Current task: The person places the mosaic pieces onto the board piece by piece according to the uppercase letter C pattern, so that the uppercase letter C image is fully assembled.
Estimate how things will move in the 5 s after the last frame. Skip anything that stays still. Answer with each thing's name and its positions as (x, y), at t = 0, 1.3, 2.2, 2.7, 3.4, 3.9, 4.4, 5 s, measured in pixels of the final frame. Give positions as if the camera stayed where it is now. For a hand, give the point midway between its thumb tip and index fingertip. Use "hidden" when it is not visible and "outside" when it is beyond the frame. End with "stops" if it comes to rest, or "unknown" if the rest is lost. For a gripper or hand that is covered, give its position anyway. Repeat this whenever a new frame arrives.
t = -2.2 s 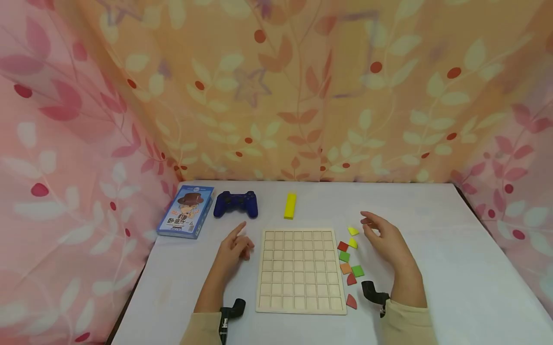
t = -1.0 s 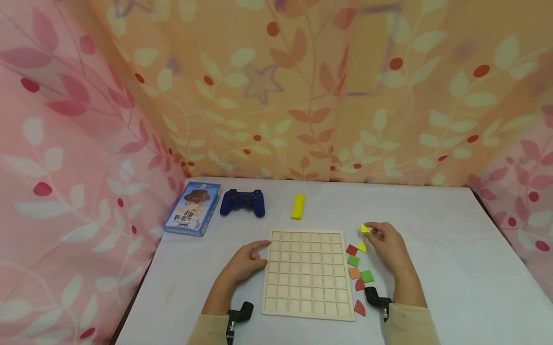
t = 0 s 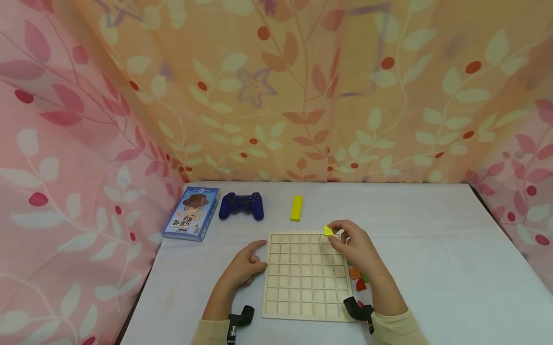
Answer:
yellow quarter-circle tile: (328, 231) (301, 260) (317, 248) stops
red square tile: (352, 250) (352, 250) (352, 250) (352, 250) (352, 250) (352, 250) (353, 251) (348, 232)
right hand: (327, 235) (297, 263) (313, 251) (313, 250) (339, 234) (355, 249) (355, 252) (351, 235)

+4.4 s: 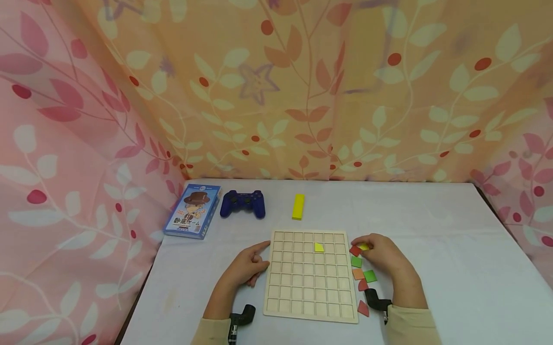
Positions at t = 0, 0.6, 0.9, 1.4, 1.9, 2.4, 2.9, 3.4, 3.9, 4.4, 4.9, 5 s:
red square tile: (356, 251) (351, 232) (338, 229) (313, 236) (307, 247) stops
right hand: (357, 252) (354, 235) (341, 231) (315, 240) (308, 248) (310, 249) (309, 248) (310, 242) (325, 232) (352, 227) (368, 239) (369, 243)

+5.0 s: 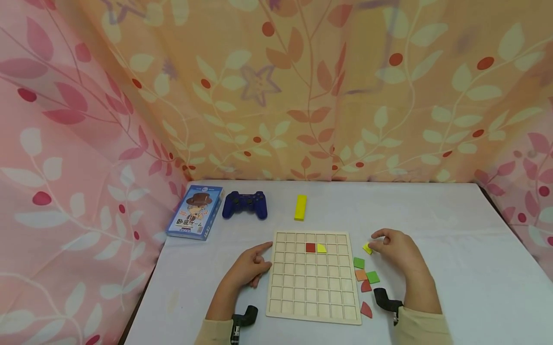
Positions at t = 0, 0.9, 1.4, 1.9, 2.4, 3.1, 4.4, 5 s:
yellow quarter-circle tile: (367, 249) (362, 235) (348, 229) (316, 232) (301, 238) (299, 247) stops
right hand: (372, 244) (363, 238) (350, 232) (319, 235) (304, 240) (301, 248) (318, 248) (318, 250)

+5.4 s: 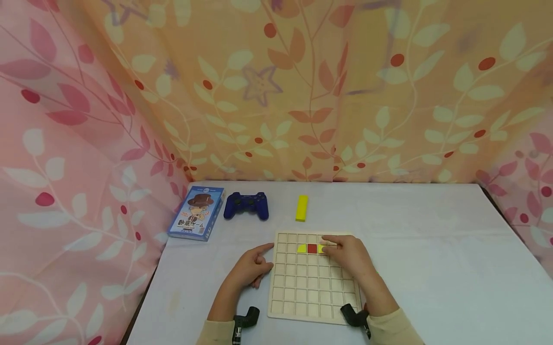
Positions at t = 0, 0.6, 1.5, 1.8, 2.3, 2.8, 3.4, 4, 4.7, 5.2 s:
green square tile: (361, 263) (361, 263) (362, 261) (363, 259) (355, 244) (320, 245) (302, 258) stops
right hand: (322, 244) (350, 238) (364, 265) (365, 264) (357, 246) (322, 250) (303, 260) (303, 263) (314, 255) (346, 248)

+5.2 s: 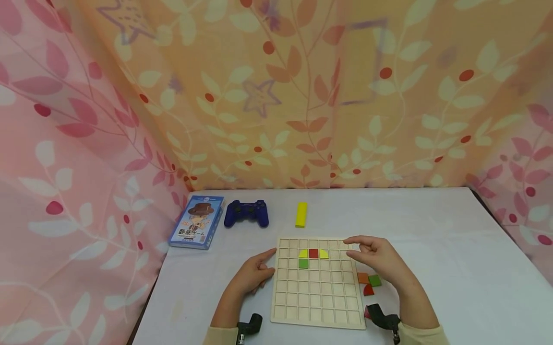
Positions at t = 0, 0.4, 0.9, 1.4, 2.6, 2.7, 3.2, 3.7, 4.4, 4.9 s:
green square tile: (375, 281) (375, 281) (374, 280) (372, 266) (316, 261) (312, 263) (303, 272) stops
right hand: (345, 250) (367, 270) (378, 283) (376, 269) (318, 264) (314, 266) (305, 274) (304, 276) (313, 278) (351, 283)

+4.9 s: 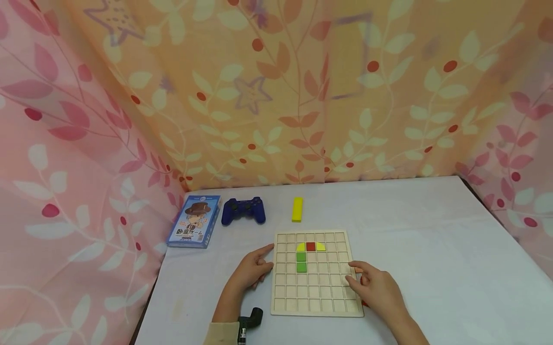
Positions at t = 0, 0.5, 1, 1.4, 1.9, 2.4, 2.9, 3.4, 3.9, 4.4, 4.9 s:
red quarter-circle tile: (366, 278) (366, 278) (369, 271) (362, 252) (336, 253) (310, 269) (301, 280) stops
right hand: (347, 273) (367, 282) (371, 278) (362, 257) (338, 256) (312, 273) (302, 283) (303, 282) (302, 282) (306, 277) (318, 268)

